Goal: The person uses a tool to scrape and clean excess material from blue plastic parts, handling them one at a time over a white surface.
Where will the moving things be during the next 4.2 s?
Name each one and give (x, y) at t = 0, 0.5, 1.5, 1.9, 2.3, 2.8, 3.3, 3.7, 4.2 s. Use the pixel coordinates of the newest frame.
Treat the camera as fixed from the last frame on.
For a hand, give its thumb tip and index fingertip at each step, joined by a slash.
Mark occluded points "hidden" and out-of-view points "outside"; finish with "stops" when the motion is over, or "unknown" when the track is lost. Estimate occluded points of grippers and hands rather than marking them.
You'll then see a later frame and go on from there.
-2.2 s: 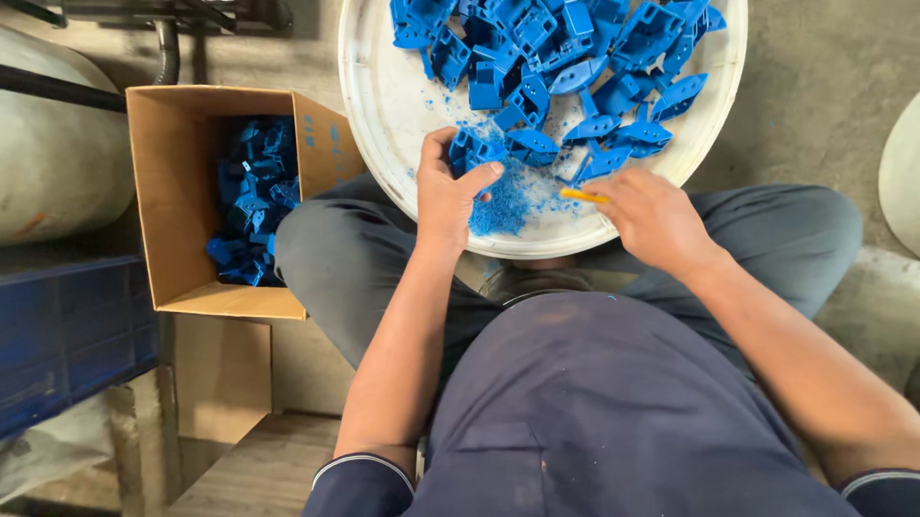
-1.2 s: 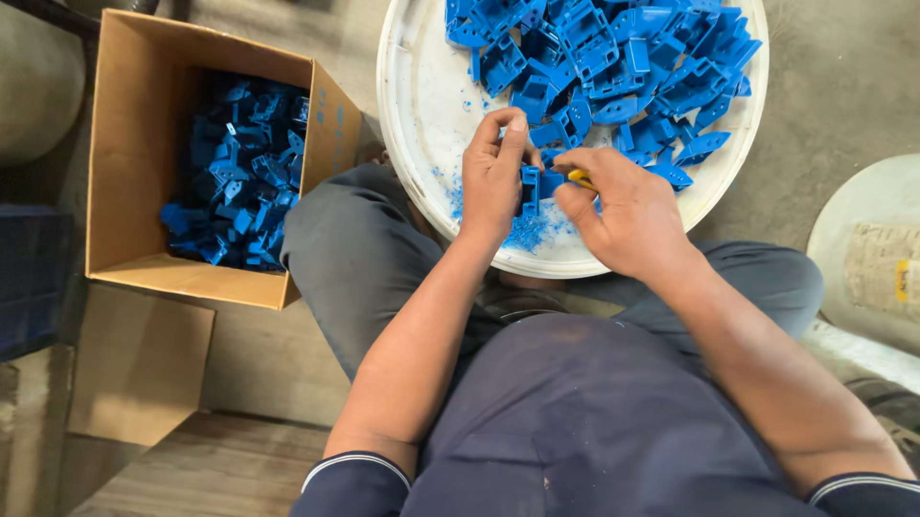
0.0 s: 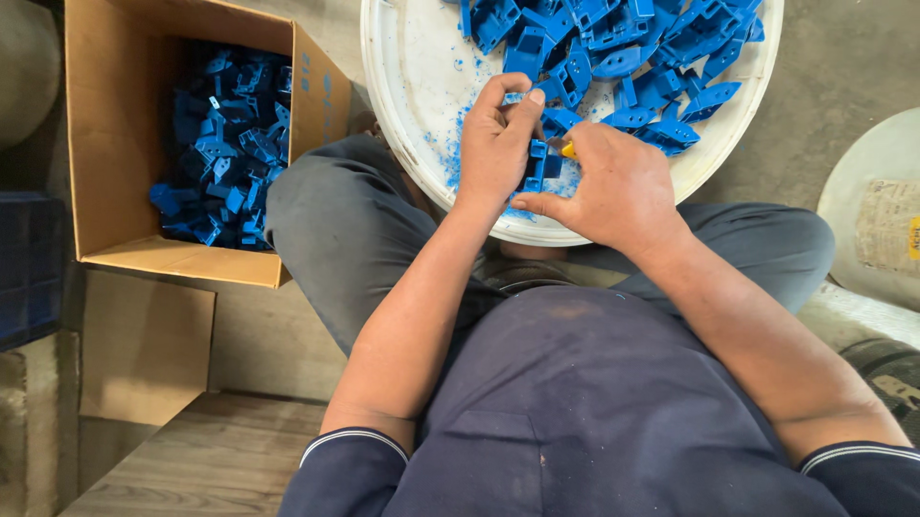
blue plastic part: (535, 158) (533, 159) (543, 148) (550, 149) (551, 151) (551, 150) (549, 151) (547, 154) (542, 154)
yellow-handled scraping knife: (569, 149) (564, 167) (601, 136) (590, 140) (592, 143) (590, 145) (587, 146) (583, 152) (578, 175)
left hand: (539, 95)/(535, 88) (538, 96)/(534, 92) (518, 96)/(550, 126) (529, 99)/(550, 125) (531, 102)/(550, 124) (535, 101)/(555, 125) (535, 100)/(555, 120) (540, 106)/(559, 123) (527, 97)/(528, 139)
right hand: (517, 209)/(568, 151) (517, 210)/(570, 173) (562, 146)/(580, 132) (538, 187)/(590, 153) (536, 188)/(598, 163) (534, 188)/(598, 162) (535, 186)/(592, 157) (532, 187)/(584, 156) (539, 189)/(582, 189)

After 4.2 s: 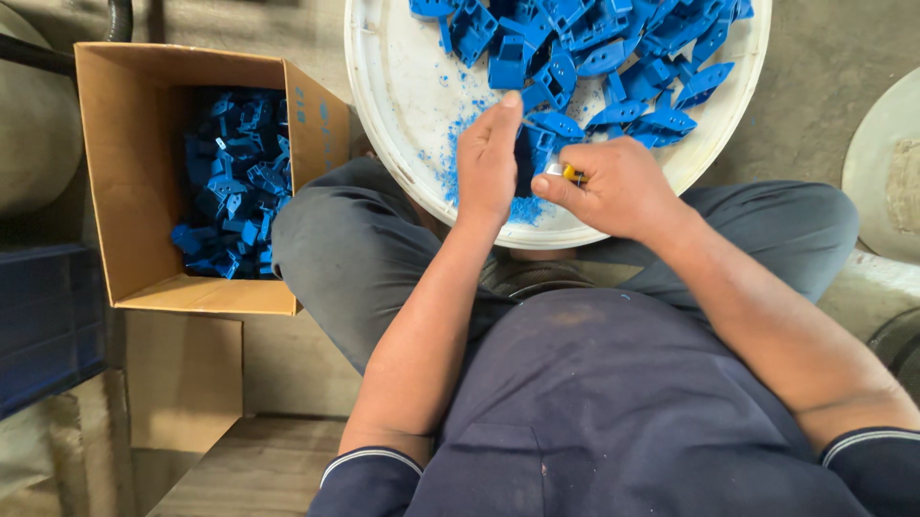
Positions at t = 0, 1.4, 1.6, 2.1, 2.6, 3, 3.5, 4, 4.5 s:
blue plastic part: (532, 155) (536, 148) (530, 135) (537, 140) (536, 143) (539, 141) (536, 139) (534, 156) (535, 157)
yellow-handled scraping knife: (571, 172) (565, 141) (569, 134) (570, 146) (569, 149) (570, 151) (577, 142) (569, 144) (570, 147)
left hand: (511, 100)/(516, 141) (513, 99)/(519, 138) (516, 109)/(513, 115) (525, 135)/(512, 117) (532, 137)/(519, 119) (534, 136)/(521, 116) (525, 113)/(518, 121) (525, 108)/(525, 136) (527, 108)/(527, 136)
right hand: (532, 190)/(577, 185) (559, 147)/(565, 145) (576, 136)/(572, 134) (525, 176)/(568, 147) (526, 174)/(575, 162) (528, 171)/(577, 164) (534, 173)/(572, 149) (524, 212)/(564, 150) (523, 210)/(570, 153)

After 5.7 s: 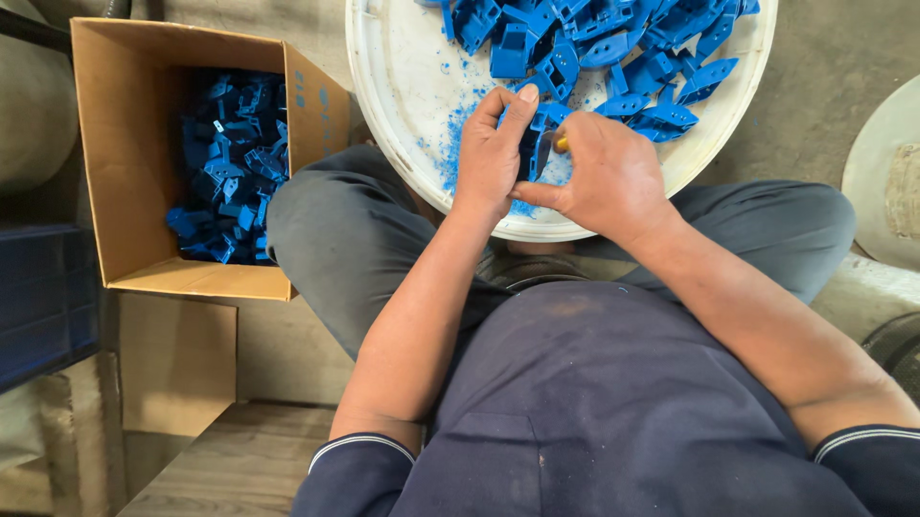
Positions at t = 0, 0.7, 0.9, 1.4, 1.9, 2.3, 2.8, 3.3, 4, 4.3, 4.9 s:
blue plastic part: (533, 148) (532, 146) (530, 146) (529, 145) (528, 142) (527, 132) (519, 128) (520, 127) (527, 144) stops
yellow-handled scraping knife: (561, 144) (560, 143) (558, 142) (557, 153) (555, 161) (559, 168) (566, 142) (566, 151) (567, 121) (587, 125) (575, 162)
left hand: (530, 91)/(525, 124) (527, 89)/(527, 120) (528, 90)/(526, 120) (525, 88)/(522, 119) (519, 86)/(519, 117) (508, 82)/(513, 108) (483, 95)/(491, 91) (488, 95)/(496, 92) (504, 90)/(515, 112) (516, 86)/(517, 119) (505, 82)/(511, 114)
right hand: (519, 196)/(567, 148) (519, 193)/(564, 147) (515, 206)/(562, 144) (517, 194)/(561, 157) (513, 196)/(561, 163) (521, 182)/(567, 183) (523, 167)/(569, 158) (529, 158)/(563, 161) (574, 114)/(582, 119) (546, 109)/(571, 104) (548, 177)/(565, 155)

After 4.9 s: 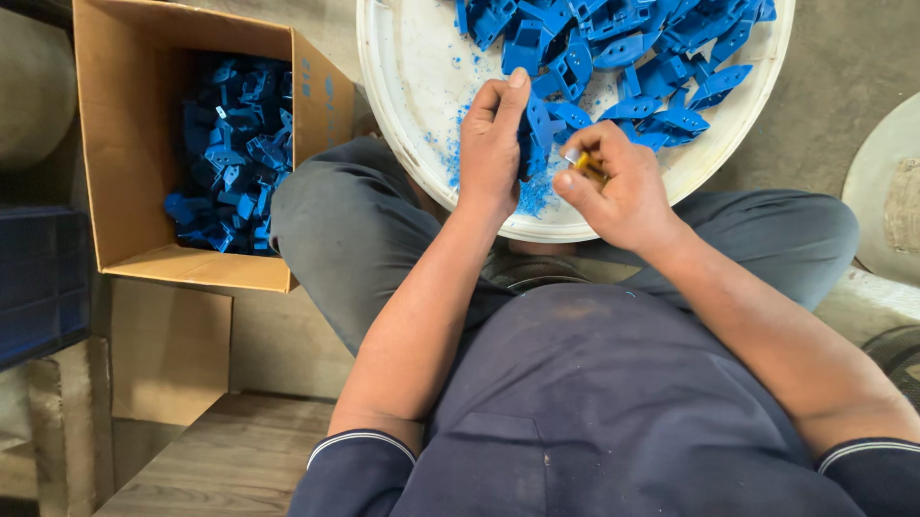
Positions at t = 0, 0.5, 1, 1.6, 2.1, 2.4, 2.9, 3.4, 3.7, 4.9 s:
yellow-handled scraping knife: (584, 162) (572, 146) (574, 145) (573, 146) (573, 144) (571, 147) (577, 145) (577, 146) (575, 146) (570, 152)
left hand: (516, 79)/(520, 111) (528, 85)/(522, 101) (531, 85)/(522, 106) (532, 86)/(523, 107) (538, 86)/(522, 117) (539, 84)/(522, 117) (539, 84)/(521, 116) (540, 83)/(525, 113) (539, 84)/(523, 115) (550, 92)/(529, 119)
right hand: (556, 177)/(573, 155) (530, 178)/(566, 149) (532, 176)/(567, 147) (532, 174)/(570, 148) (536, 170)/(570, 143) (533, 173)/(563, 144) (533, 184)/(570, 147) (532, 182)/(571, 151) (533, 180)/(570, 149) (532, 194)/(570, 153)

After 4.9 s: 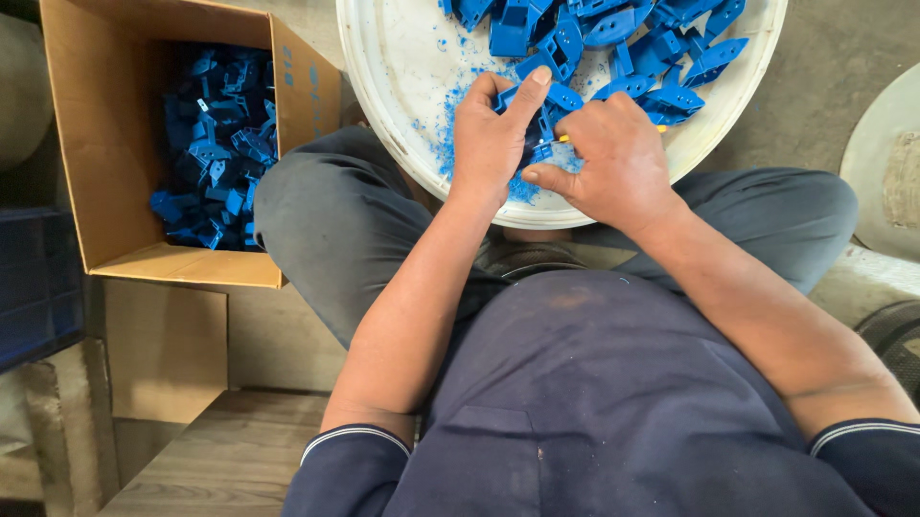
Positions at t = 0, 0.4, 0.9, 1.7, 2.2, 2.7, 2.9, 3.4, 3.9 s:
blue plastic part: (533, 126) (538, 125) (533, 123) (538, 122) (533, 139) (528, 147) stops
yellow-handled scraping knife: (563, 138) (563, 147) (568, 145) (569, 141) (576, 124) (567, 139) (562, 141) stops
left hand: (542, 75)/(521, 105) (551, 85)/(521, 117) (541, 77)/(524, 106) (533, 75)/(524, 98) (533, 84)/(538, 81) (533, 80)/(531, 86) stops
right hand: (525, 182)/(563, 139) (528, 187)/(572, 154) (525, 180)/(570, 148) (531, 171)/(560, 146) (542, 143)/(559, 134) (529, 192)/(554, 140) (513, 204)/(553, 139) (518, 197)/(561, 142) (519, 193)/(560, 150)

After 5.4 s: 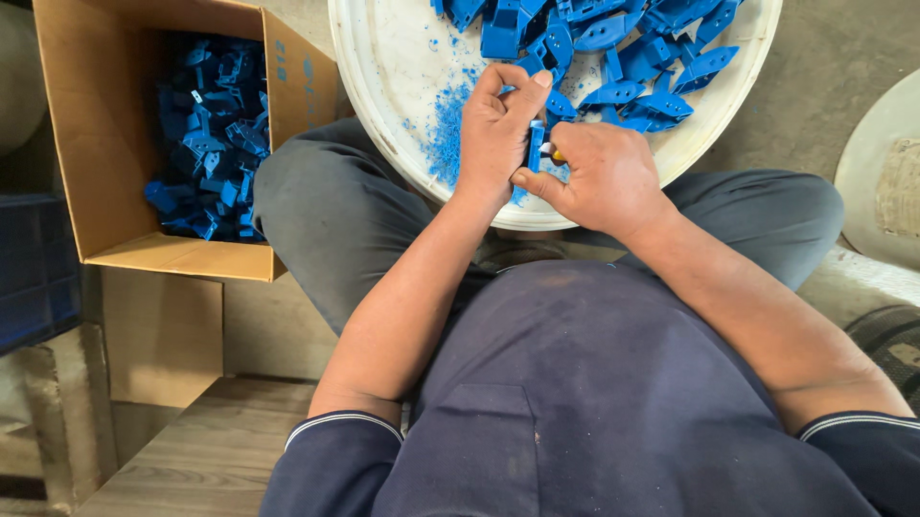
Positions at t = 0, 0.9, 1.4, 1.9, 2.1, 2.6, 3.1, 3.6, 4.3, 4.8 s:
blue plastic part: (533, 145) (534, 141) (535, 141) (538, 130) (546, 128) (550, 120) (548, 129) (550, 129) (542, 126) (550, 119)
yellow-handled scraping knife: (556, 155) (559, 156) (559, 163) (575, 143) (599, 126) (585, 119) (571, 135) (578, 131) (576, 156) (581, 127)
left hand: (544, 78)/(530, 90) (541, 75)/(525, 88) (543, 74)/(525, 89) (534, 72)/(523, 84) (528, 73)/(543, 92) (527, 76)/(551, 103) (537, 76)/(550, 112) (544, 76)/(551, 113) (529, 63)/(529, 103) (541, 104)/(529, 105)
right hand: (516, 183)/(565, 163) (515, 178)/(570, 166) (515, 180)/(570, 172) (534, 157)/(568, 150) (557, 132)/(580, 129) (532, 170)/(578, 120) (523, 182)/(576, 140) (525, 183)/(582, 140) (535, 165)/(577, 170) (533, 155)/(575, 134)

